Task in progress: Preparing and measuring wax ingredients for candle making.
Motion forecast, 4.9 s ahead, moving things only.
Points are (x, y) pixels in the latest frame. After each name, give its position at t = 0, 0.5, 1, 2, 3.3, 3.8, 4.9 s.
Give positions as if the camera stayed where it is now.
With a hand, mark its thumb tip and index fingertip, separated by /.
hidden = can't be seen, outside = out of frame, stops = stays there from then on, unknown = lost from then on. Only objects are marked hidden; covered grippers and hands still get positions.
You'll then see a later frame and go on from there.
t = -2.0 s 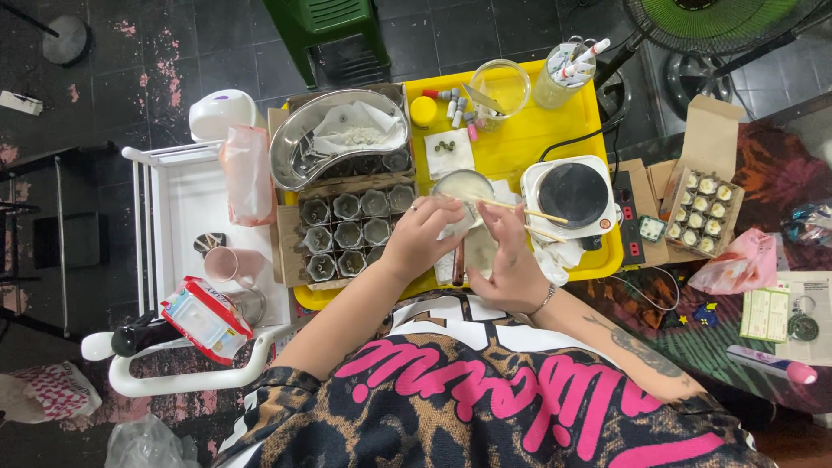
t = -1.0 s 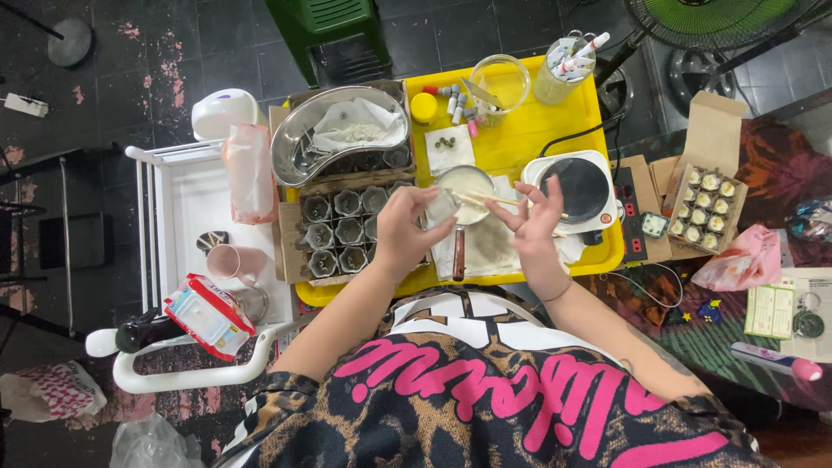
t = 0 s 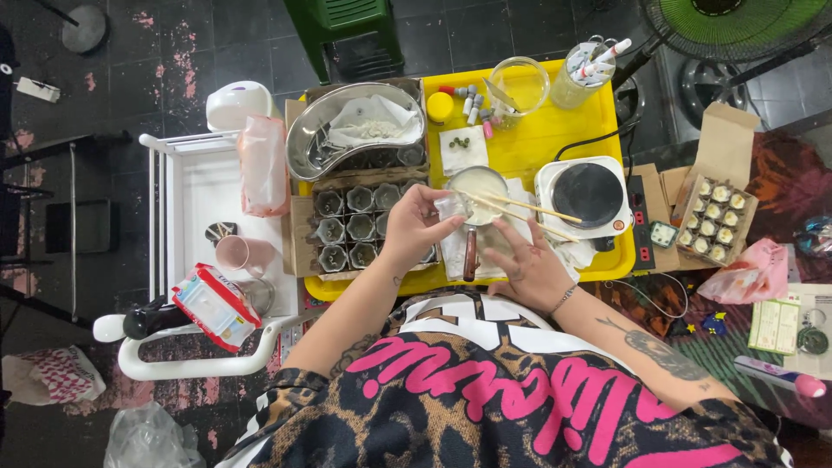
right hand: (486, 294)/(482, 250) (510, 254)/(521, 196) (497, 272)/(500, 220) (503, 258)/(463, 252) (510, 260)/(483, 238) (527, 206)/(583, 153) (496, 207)/(511, 169)

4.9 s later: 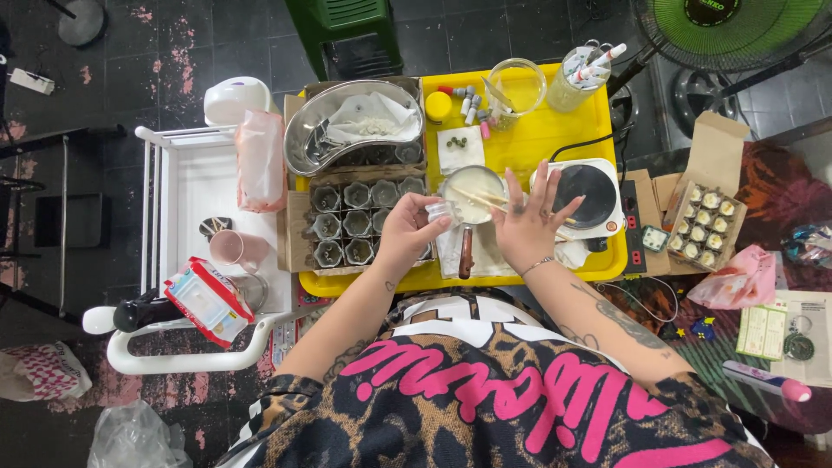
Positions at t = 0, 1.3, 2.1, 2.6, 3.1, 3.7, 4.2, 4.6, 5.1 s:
small clear faceted glass: (439, 212) (439, 211) (442, 208) (452, 213) (454, 209) (467, 206) (470, 203) (473, 202) (465, 198)
left hand: (446, 219)/(437, 204) (444, 219)/(437, 202) (447, 215)/(439, 201) (445, 211)/(449, 200) (437, 190)/(461, 187) (466, 210)/(469, 190) (470, 212)/(468, 186) (477, 215)/(471, 189) (476, 207)/(466, 183)
right hand: (492, 211)/(509, 174) (498, 265)/(513, 217) (511, 263)/(484, 245) (534, 230)/(534, 186) (511, 248)/(525, 185) (494, 259)/(524, 188) (520, 242)/(527, 177) (532, 224)/(531, 173) (518, 239)/(530, 179)

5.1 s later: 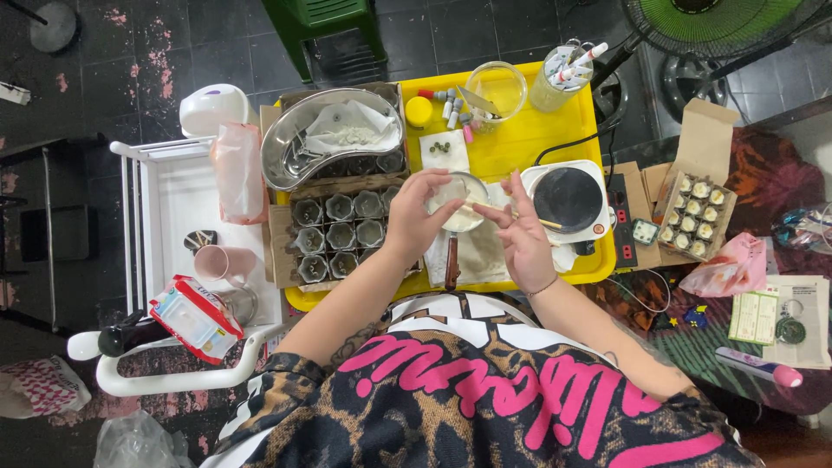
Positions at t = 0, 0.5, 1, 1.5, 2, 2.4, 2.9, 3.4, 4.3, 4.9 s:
small clear faceted glass: (449, 195) (440, 194) (437, 195) (434, 201) (426, 212) (414, 213) (411, 209) (442, 203) (445, 210) (434, 202)
left hand: (460, 203)/(449, 180) (448, 203)/(437, 182) (444, 205)/(433, 184) (435, 206)/(427, 185) (417, 207)/(421, 194) (397, 204)/(408, 191) (389, 194)/(407, 185) (430, 185)/(441, 183) (434, 192)/(446, 191) (419, 184)/(434, 183)
right hand: (503, 234)/(513, 172) (479, 264)/(479, 202) (489, 267)/(485, 215) (544, 229)/(521, 188) (542, 217)/(517, 179) (466, 247)/(467, 200) (467, 261)/(471, 213) (477, 258)/(494, 206) (487, 253)/(501, 189) (561, 188)/(528, 164)

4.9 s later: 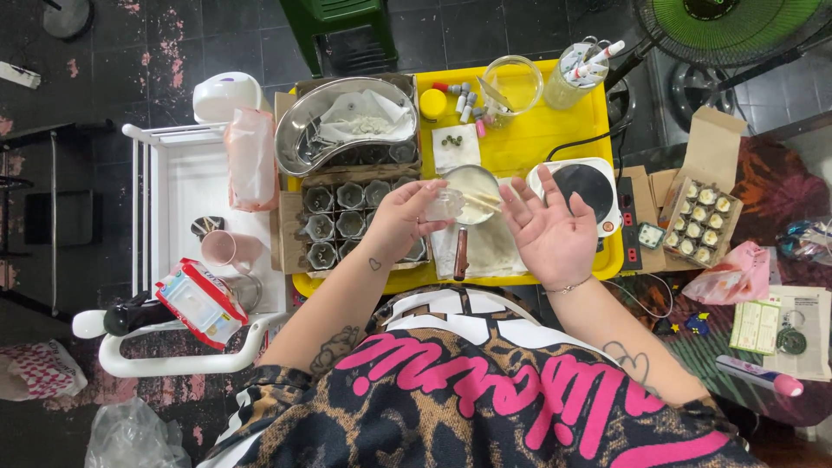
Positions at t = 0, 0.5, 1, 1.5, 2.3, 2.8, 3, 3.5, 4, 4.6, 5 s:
small clear faceted glass: (445, 204) (443, 207) (442, 207) (427, 208) (404, 216) stops
left hand: (431, 186)/(445, 185) (430, 189)/(443, 188) (431, 190)/(444, 190) (415, 190)/(427, 192) (394, 200)/(401, 197) (421, 229)/(410, 199) (422, 231)/(412, 196) (416, 247)/(398, 220) (414, 226)/(396, 205) (415, 236)/(386, 200) (422, 236)/(390, 214)
right hand: (574, 195)/(541, 170) (510, 223)/(506, 189) (515, 229)/(516, 199) (581, 199)/(537, 192) (531, 218)/(515, 209) (535, 241)/(519, 223) (533, 247)/(519, 229) (528, 256)/(520, 233) (520, 252)/(513, 233) stops

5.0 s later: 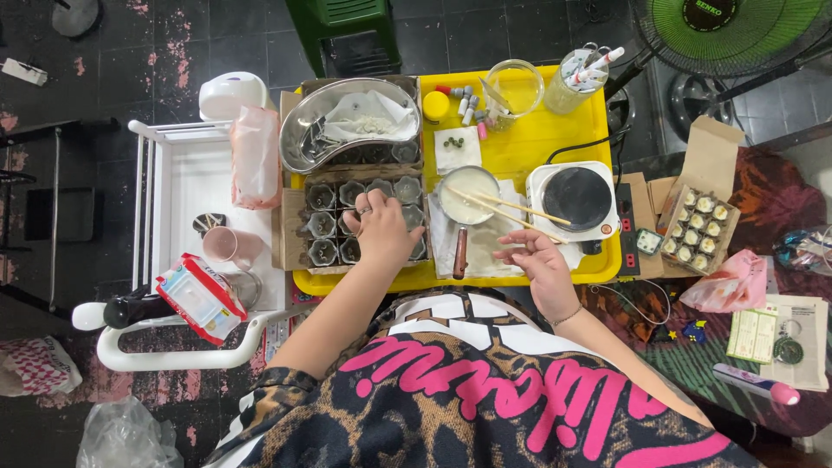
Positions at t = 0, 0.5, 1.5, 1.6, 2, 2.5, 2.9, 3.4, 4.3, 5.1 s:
small clear faceted glass: (415, 247) (415, 247) (415, 247) (415, 247) (412, 242) (408, 236) (424, 207) (458, 197) (454, 209) (446, 204)
left hand: (422, 234)/(391, 212) (419, 234)/(394, 209) (417, 259)/(393, 237) (417, 259)/(395, 235) (418, 256)/(395, 238) (417, 248)/(387, 235) (421, 209)/(414, 210) (460, 212)/(455, 185) (463, 222)/(457, 196) (449, 220)/(449, 189)
right hand: (520, 257)/(512, 237) (520, 257)/(513, 239) (520, 255)/(513, 236) (520, 255)/(513, 236) (522, 256)/(513, 237) (525, 257)/(518, 238) (513, 254)/(507, 228) (471, 260)/(507, 191) (458, 259)/(494, 186) (522, 226)/(520, 170)

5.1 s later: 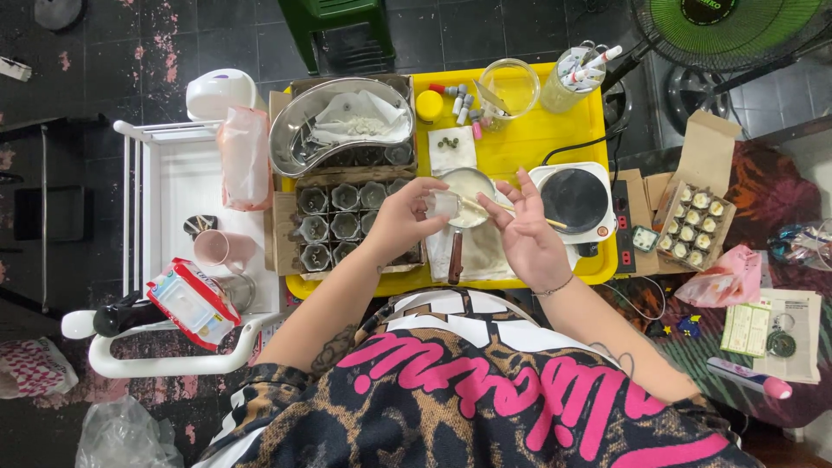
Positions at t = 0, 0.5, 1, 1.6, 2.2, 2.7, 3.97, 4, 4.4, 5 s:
right hand: (520, 227)/(517, 170) (486, 252)/(494, 191) (505, 165)/(498, 138) (495, 205)/(486, 159) (558, 148)/(518, 132) (523, 141)/(503, 135) (537, 129)/(511, 136) (544, 128)/(516, 137) (576, 141)/(544, 143) (527, 119)/(483, 147)

